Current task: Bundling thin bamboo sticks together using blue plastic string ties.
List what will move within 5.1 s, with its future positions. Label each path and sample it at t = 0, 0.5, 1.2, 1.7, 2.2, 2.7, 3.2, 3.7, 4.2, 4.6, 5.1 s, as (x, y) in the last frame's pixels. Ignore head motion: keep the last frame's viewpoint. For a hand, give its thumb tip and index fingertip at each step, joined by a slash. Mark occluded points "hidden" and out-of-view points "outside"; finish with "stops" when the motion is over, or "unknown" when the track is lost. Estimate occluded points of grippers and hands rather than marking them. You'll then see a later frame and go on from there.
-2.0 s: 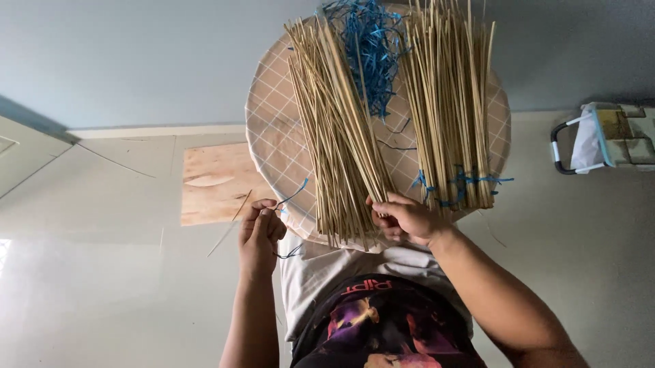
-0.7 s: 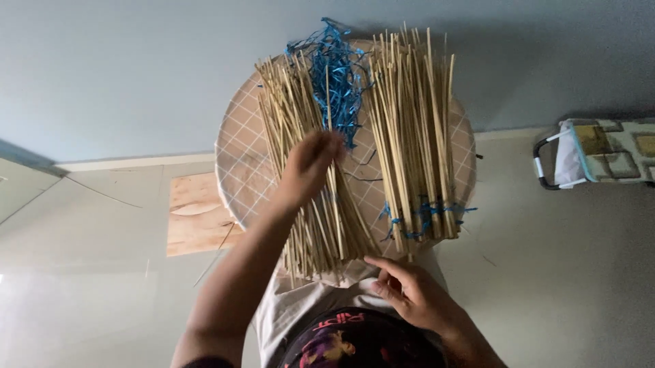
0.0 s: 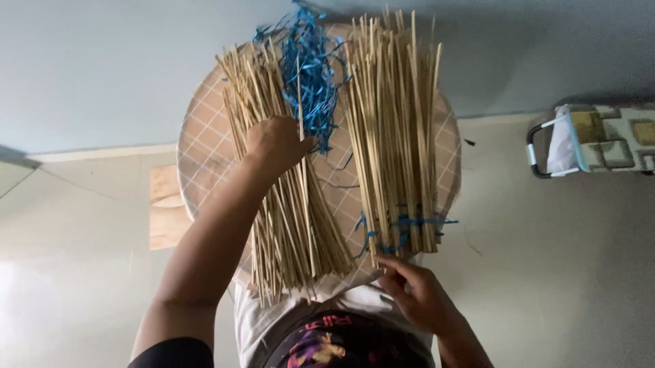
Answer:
single bamboo stick: (301, 128) (270, 144) (275, 184) (275, 184) (275, 184) (275, 184) (275, 184) hidden hidden hidden hidden
bundle of bamboo sticks: (362, 164) (362, 164) (370, 156) (360, 173) (367, 141) (374, 141) (292, 145) (264, 149) (216, 151) (227, 161) (279, 154)
blue plastic string tie: (367, 231) (367, 231) (362, 226) (370, 279) (380, 241) (362, 245) (332, 262) (325, 265) (307, 287) (314, 292) (333, 267)
left hand: (313, 139)/(286, 146) (274, 140)/(269, 154) (290, 279)/(284, 286) (331, 296)/(331, 298) (333, 304)/(332, 296) (325, 282)/(324, 260) (324, 279)/(320, 274) (321, 276)/(316, 270) (282, 248)/(298, 252) (341, 277)/(355, 268) (342, 291)/(324, 271)
right hand: (382, 283)/(374, 262) (357, 298)/(350, 274) (355, 240)/(370, 229) (361, 263)/(371, 237) (376, 243)/(378, 220) (365, 256)/(362, 217) (334, 283)/(354, 220) (336, 279)/(355, 232) (319, 310)/(336, 254) (321, 331)/(342, 275) (339, 288)/(372, 255)

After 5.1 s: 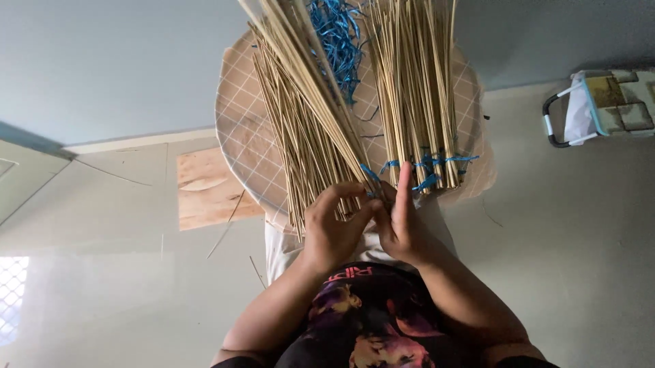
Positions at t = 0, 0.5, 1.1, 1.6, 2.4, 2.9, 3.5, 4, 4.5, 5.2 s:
bundle of bamboo sticks: (315, 97) (311, 96) (309, 99) (306, 98) (320, 131) hidden hidden hidden hidden hidden
blue plastic string tie: (372, 186) (370, 199) (185, 241) (212, 211) (227, 207) (229, 205) (232, 202) (239, 205) (242, 209) (250, 209)
single bamboo stick: hidden hidden (297, 81) (297, 81) (297, 81) (309, 93) hidden hidden hidden hidden
left hand: (382, 205)/(365, 187) (358, 196)/(357, 192) (176, 249)/(152, 252) (193, 239)/(181, 239) (211, 228)/(203, 230) (214, 228)/(206, 229) (223, 227)/(211, 226) (229, 229)/(217, 227) (233, 231)/(220, 228) (241, 229)/(235, 231)
right hand: (378, 207)/(408, 164) (370, 213)/(411, 161) (358, 198)/(358, 163) (350, 190)/(351, 160) (352, 210)/(349, 187) (348, 118)/(353, 121) (361, 75)/(356, 49) (391, 74)/(378, 46) (388, 71)/(379, 78) (325, 136)/(323, 129)

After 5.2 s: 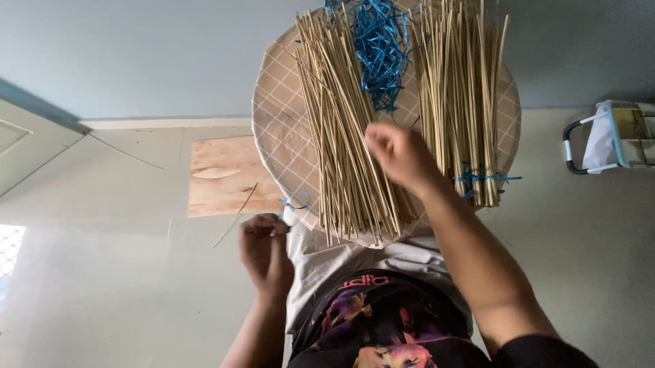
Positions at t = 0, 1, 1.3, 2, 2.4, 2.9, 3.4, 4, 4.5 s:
bundle of bamboo sticks: (443, 126) (443, 126) (443, 126) (460, 136) (511, 144) (473, 130) (451, 113) (447, 139) (453, 138)
blue plastic string tie: (448, 203) (448, 203) (448, 203) (444, 216) (477, 236) (461, 240) (436, 231) (425, 211) (436, 221)
left hand: (279, 226)/(273, 226) (287, 158)/(291, 154) (288, 161)/(293, 158) (292, 164)/(294, 160) (332, 161)/(330, 153) (412, 195)/(389, 183) (402, 191)/(405, 179) (412, 211)/(404, 185) (407, 214)/(411, 211)
right hand: (369, 140)/(366, 132) (401, 62)/(408, 49) (465, 158)/(460, 148) (428, 231)/(441, 195) (460, 252)/(474, 209) (450, 252)/(451, 220) (426, 244)/(432, 208) (409, 220)/(468, 170) (405, 224)/(481, 190)

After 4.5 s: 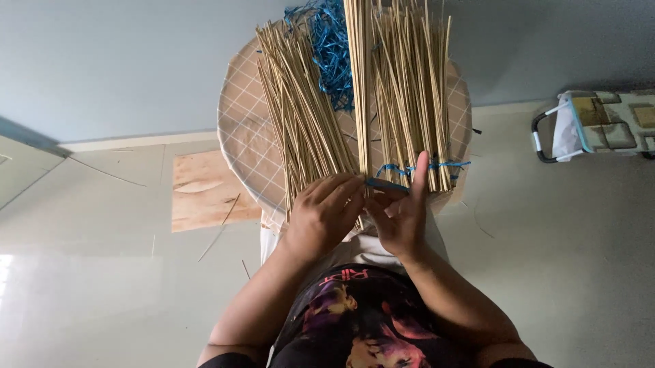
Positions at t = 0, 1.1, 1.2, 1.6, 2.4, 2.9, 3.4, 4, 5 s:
bundle of bamboo sticks: (360, 92) (314, 90) (308, 98) (323, 80) (364, 67) (421, 83) (378, 90) (321, 105) (332, 125)
blue plastic string tie: (377, 184) (356, 198) (354, 203) (364, 191) (353, 181) (324, 209) (297, 235) (279, 244) (279, 240)
left hand: (360, 188)/(362, 184) (345, 176)/(359, 178) (352, 168)/(363, 182) (335, 183)/(361, 175) (369, 181)/(371, 182) (375, 200)/(374, 202) (311, 235)/(320, 243) (260, 224)/(276, 229) (269, 223)/(282, 222)
right hand: (364, 203)/(426, 160) (362, 214)/(401, 160) (358, 217)/(393, 161) (372, 203)/(399, 151) (364, 201)/(365, 160) (366, 169)/(346, 173) (368, 125)/(364, 140) (344, 146)/(354, 154) (344, 176)/(347, 160)

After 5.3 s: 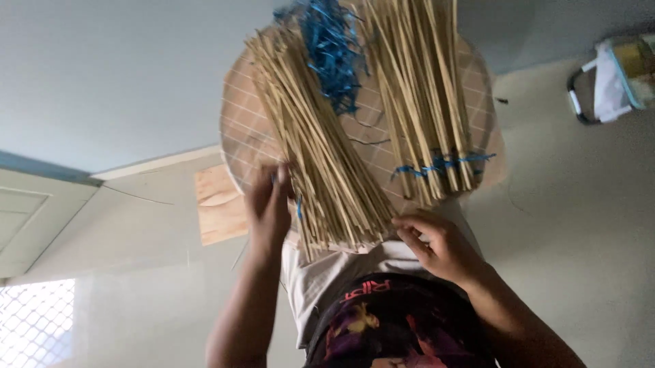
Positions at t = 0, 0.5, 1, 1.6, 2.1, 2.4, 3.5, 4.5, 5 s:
blue plastic string tie: (298, 204) (319, 28) hidden hidden hidden hidden hidden hidden hidden
bundle of bamboo sticks: (389, 112) (389, 112) (390, 109) (375, 116) (362, 157) (362, 177) (364, 125) (514, 158) (327, 102)
blue plastic string tie: (401, 171) (401, 171) (394, 169) (388, 189) (361, 231) (360, 262) (335, 236) (374, 245) (271, 280)
left hand: (287, 166)/(298, 183) (309, 18)/outside (326, 232)/(323, 233) (356, 240)/(353, 228) (365, 218)/(370, 212) (356, 252)/(363, 238) (322, 239)/(325, 236) (369, 263)/(380, 263) (263, 280)/(263, 278)
right hand: (401, 226)/(391, 221) (449, 224)/(439, 219) (389, 186)/(396, 163) (380, 197)/(379, 175) (366, 252)/(365, 228) (380, 239)/(371, 228) (335, 204)/(330, 177) (447, 209)/(444, 195) (365, 166)/(368, 171)

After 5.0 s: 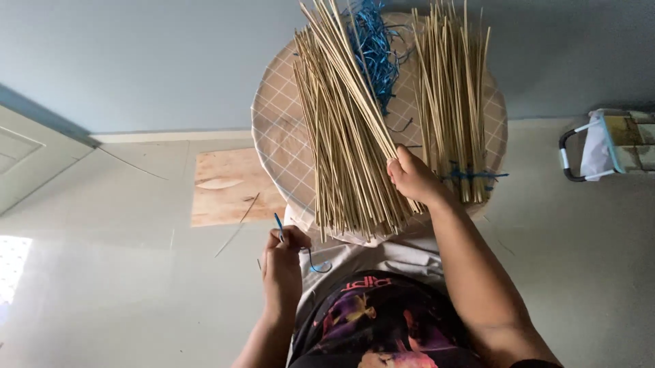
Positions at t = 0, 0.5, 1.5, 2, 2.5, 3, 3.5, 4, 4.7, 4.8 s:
bundle of bamboo sticks: (360, 102) (372, 119) hidden hidden hidden hidden hidden hidden hidden hidden
blue plastic string tie: (297, 245) (300, 247) (353, 174) (340, 34) (352, 76) stops
bundle of bamboo sticks: hidden hidden hidden (457, 103) (448, 108) (440, 116) (419, 124) (482, 130) (446, 135) (441, 135)
blue plastic string tie: hidden hidden hidden (460, 171) (451, 181) (443, 192) (423, 199) (400, 208) (402, 208) (405, 213)
left hand: (286, 247)/(289, 244) (288, 243)/(294, 238) (344, 176)/(347, 175) (352, 44)/(345, 44) (329, 169)/(335, 165) (378, 221)/(378, 209) (409, 210)/(411, 187) (398, 219)/(386, 199) (398, 221)/(400, 219) (401, 221)/(400, 219)
right hand: (393, 163)/(394, 168) (389, 162)/(401, 137) (415, 183)/(417, 162) (450, 199)/(445, 189) (428, 188)/(443, 186) (427, 199)/(444, 175) (399, 217)/(420, 196) (430, 189)/(421, 177) (413, 189)/(405, 181) (413, 188)/(405, 181)

